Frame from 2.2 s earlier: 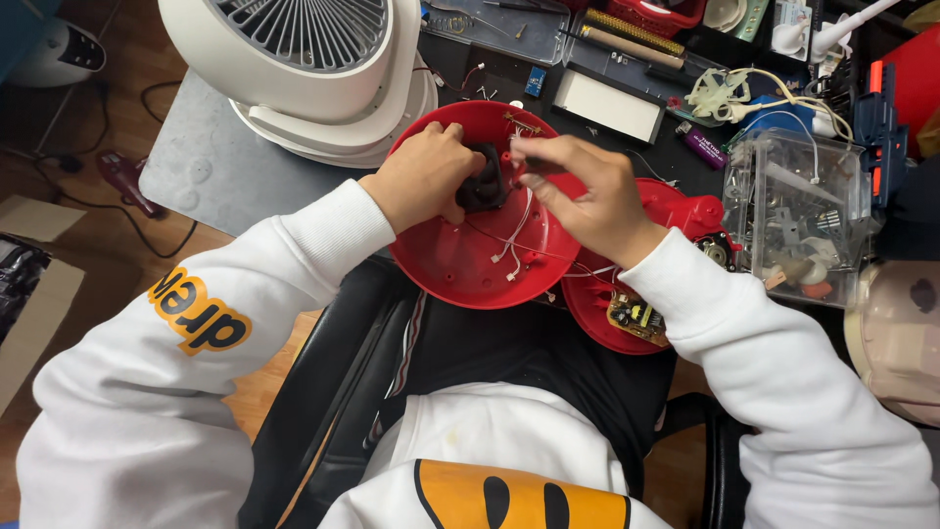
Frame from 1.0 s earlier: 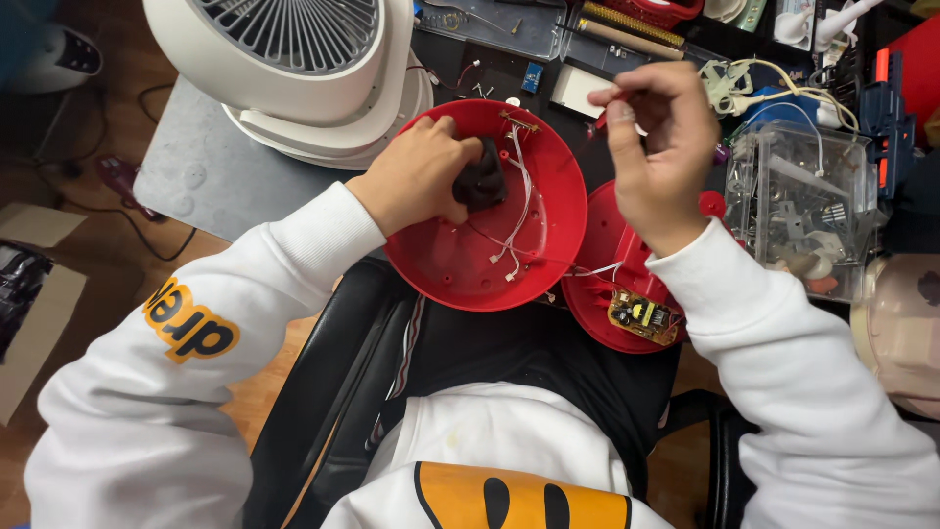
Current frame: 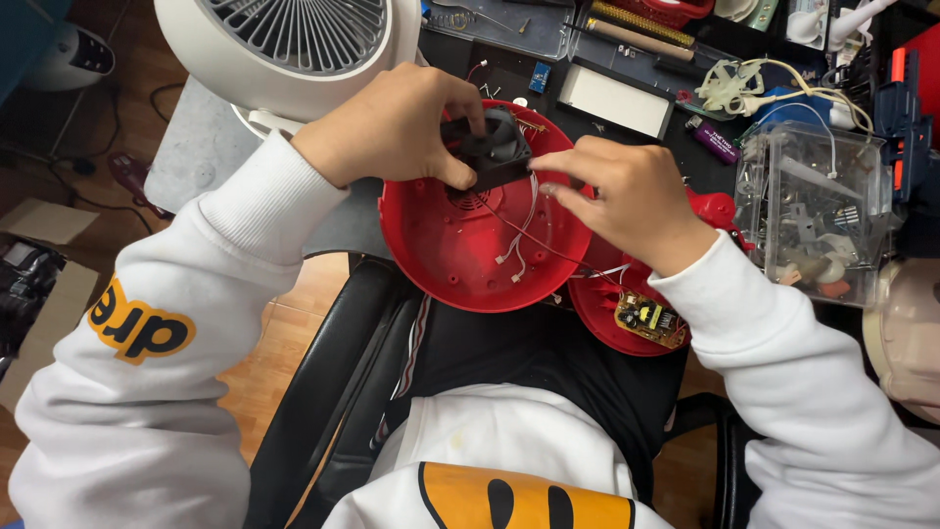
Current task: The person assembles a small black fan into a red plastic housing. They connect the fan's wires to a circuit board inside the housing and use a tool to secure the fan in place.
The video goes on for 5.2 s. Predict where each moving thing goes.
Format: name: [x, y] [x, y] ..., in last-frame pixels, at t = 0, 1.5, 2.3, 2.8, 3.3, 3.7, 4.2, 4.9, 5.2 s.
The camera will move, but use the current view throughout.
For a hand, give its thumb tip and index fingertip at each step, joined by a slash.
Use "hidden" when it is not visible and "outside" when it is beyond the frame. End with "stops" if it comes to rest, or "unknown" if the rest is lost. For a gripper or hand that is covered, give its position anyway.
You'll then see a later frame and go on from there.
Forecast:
small black fan: [488, 147] [487, 173] stops
red-handled screwdriver: hidden [585, 146] [539, 187] [546, 173] [545, 171] [546, 170] [542, 167] [538, 161] [535, 161]
left hand: [465, 184]/[477, 138] [462, 218]/[469, 177] [462, 221]/[468, 182] [462, 221]/[469, 183] [461, 221]/[467, 182] [461, 222]/[466, 184] [461, 227]/[474, 165] stops
right hand: [551, 183]/[536, 164] [602, 137]/[575, 131] [546, 175]/[535, 186] [559, 163]/[549, 179] [551, 155]/[542, 170] [557, 151]/[550, 164] [531, 175]/[531, 165] [535, 159]/[529, 162] [536, 155]/[528, 162]

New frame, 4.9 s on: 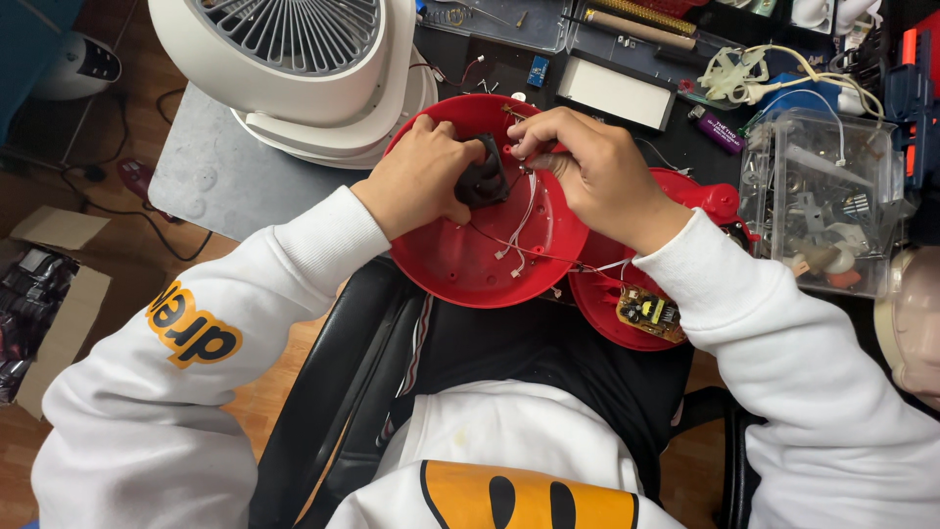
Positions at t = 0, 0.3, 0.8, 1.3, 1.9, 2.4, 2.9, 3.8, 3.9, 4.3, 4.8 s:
right hand: [529, 153]/[523, 157] [529, 149]/[522, 157] [531, 152]/[516, 167] [523, 162]/[508, 184] [526, 150]/[514, 171] [525, 159]/[514, 178] [525, 159]/[511, 177] [514, 162]/[502, 169] [505, 166]/[495, 156] [510, 164]/[485, 134] [502, 176]/[495, 160]

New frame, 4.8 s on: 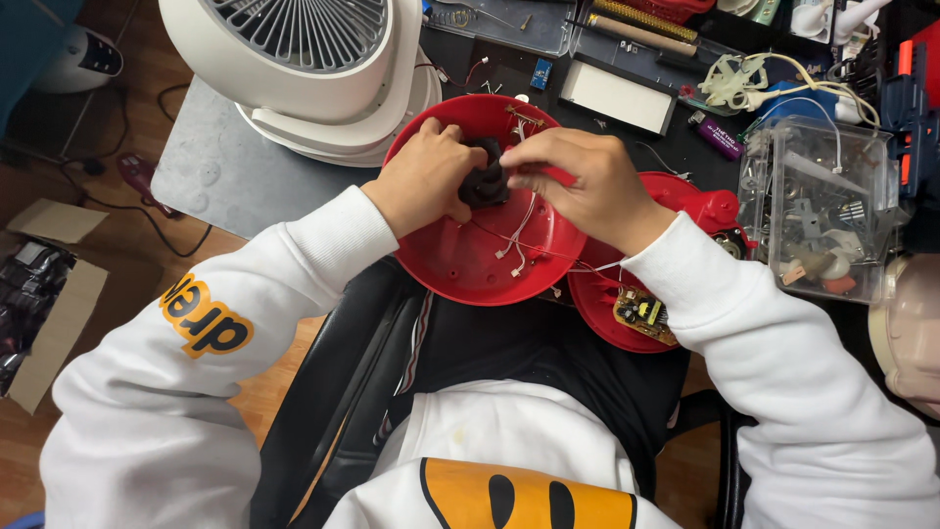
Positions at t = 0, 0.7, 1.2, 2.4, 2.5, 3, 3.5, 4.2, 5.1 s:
red-handled screwdriver: [526, 168] [531, 155] [523, 156] [525, 162] [527, 161] [523, 162] [527, 163] [534, 159] [565, 167]
right hand: [507, 177]/[501, 161] [511, 165]/[516, 134] [517, 162]/[513, 138] [522, 169]/[525, 143] [521, 170]/[527, 146] [528, 169]/[526, 151] [523, 171]/[527, 151] [523, 166]/[541, 141] [563, 171]/[548, 156]

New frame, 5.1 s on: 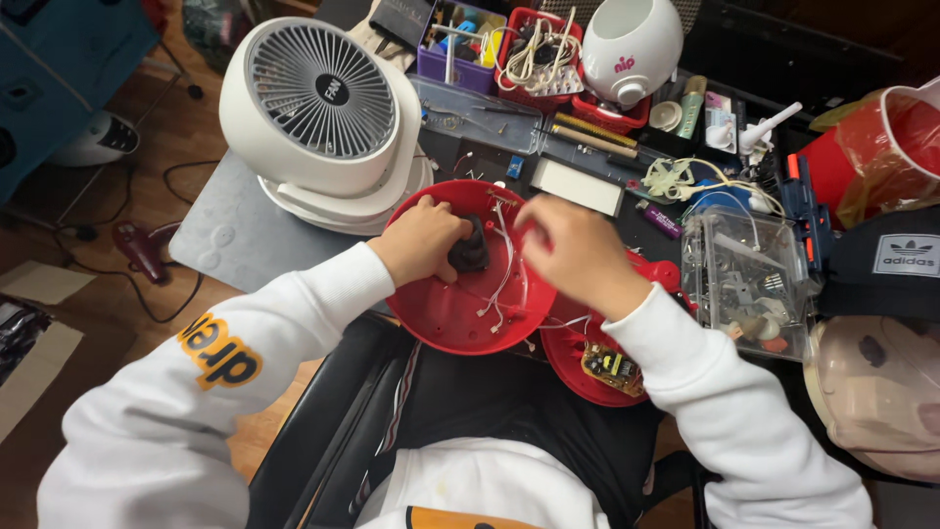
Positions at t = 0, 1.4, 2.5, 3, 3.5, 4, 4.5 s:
red-handled screwdriver: [535, 235] [599, 238] [552, 227] [551, 233] [544, 238] [551, 238] [538, 244]
left hand: [451, 281]/[467, 241] [461, 258]/[476, 218] [443, 282]/[459, 230] stops
right hand: [533, 238]/[520, 226] [510, 251]/[513, 244] [515, 266]/[510, 260] [512, 262]/[507, 262] [502, 276]/[497, 264] [500, 280]/[502, 270] [501, 288]/[495, 278]

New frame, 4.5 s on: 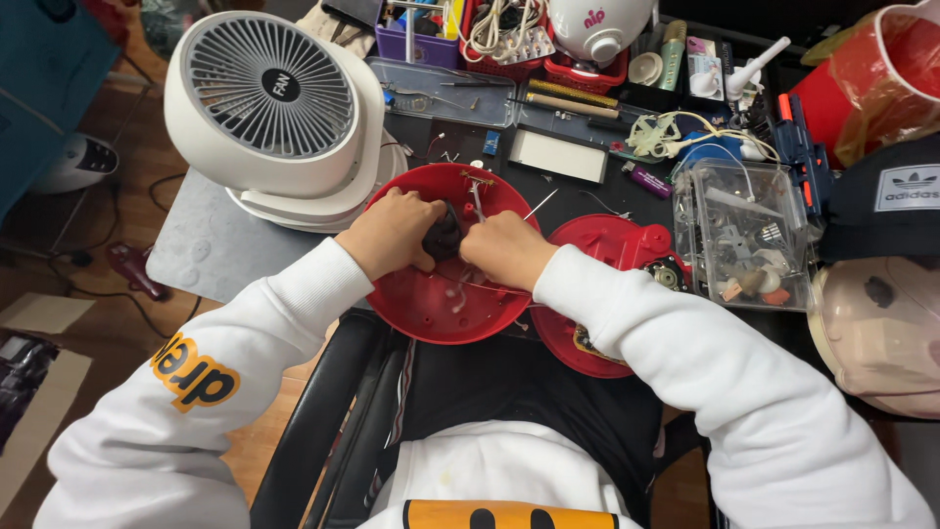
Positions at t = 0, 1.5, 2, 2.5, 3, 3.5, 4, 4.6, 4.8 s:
red-handled screwdriver: [523, 220] [540, 222] [549, 225] [540, 236] [663, 204] [797, 170] [806, 172] [887, 253] [876, 254]
right hand: [489, 270]/[483, 260] [478, 267]/[480, 263] [479, 270]/[487, 267] [489, 255]/[489, 261] [547, 237]/[556, 224] [777, 180]/[770, 175] [788, 176]/[786, 170] [810, 263]/[799, 265] [799, 262]/[792, 262]

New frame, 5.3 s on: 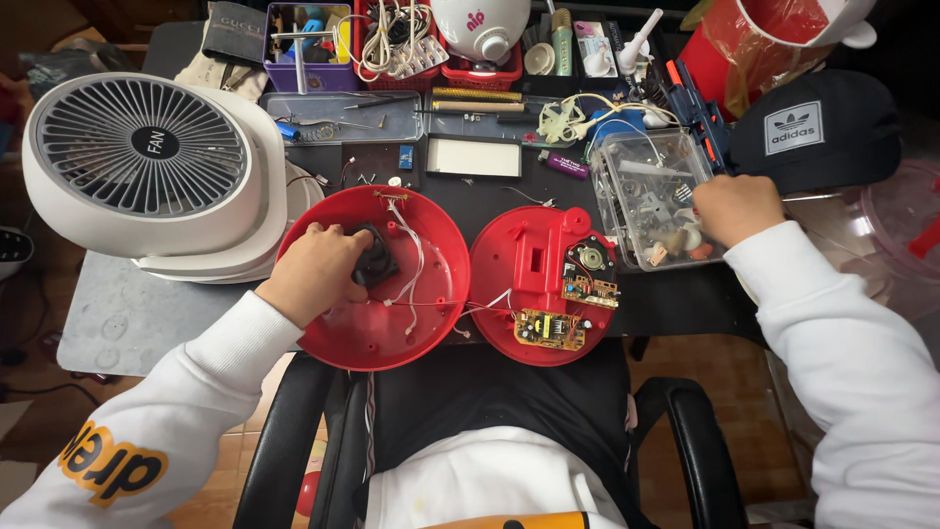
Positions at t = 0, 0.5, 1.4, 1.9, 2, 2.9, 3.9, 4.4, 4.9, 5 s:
small black fan: [372, 257] [373, 256] [375, 256] [377, 254] [377, 253] [377, 254] [371, 231] [370, 231] [370, 242] [367, 243]
red-handled screwdriver: [778, 198] [675, 180] [495, 221] [431, 222] [428, 228] [413, 247] [458, 206] [449, 214] [466, 190] [468, 194]
left hand: [364, 296]/[363, 252] [362, 296]/[363, 251] [366, 300]/[368, 245] [369, 296]/[367, 242] [370, 296]/[370, 243] [367, 295]/[372, 244] [376, 266]/[355, 197] [376, 265]/[351, 195] [371, 279]/[363, 220] [363, 282]/[358, 233]
right hand: [720, 209]/[713, 212] [643, 190]/[633, 189] [452, 238]/[451, 247] [405, 248]/[386, 236] [405, 248]/[388, 242] [424, 249]/[414, 245] [424, 227]/[420, 204] [426, 229]/[412, 202] [446, 197]/[432, 186] [448, 199]/[433, 189]

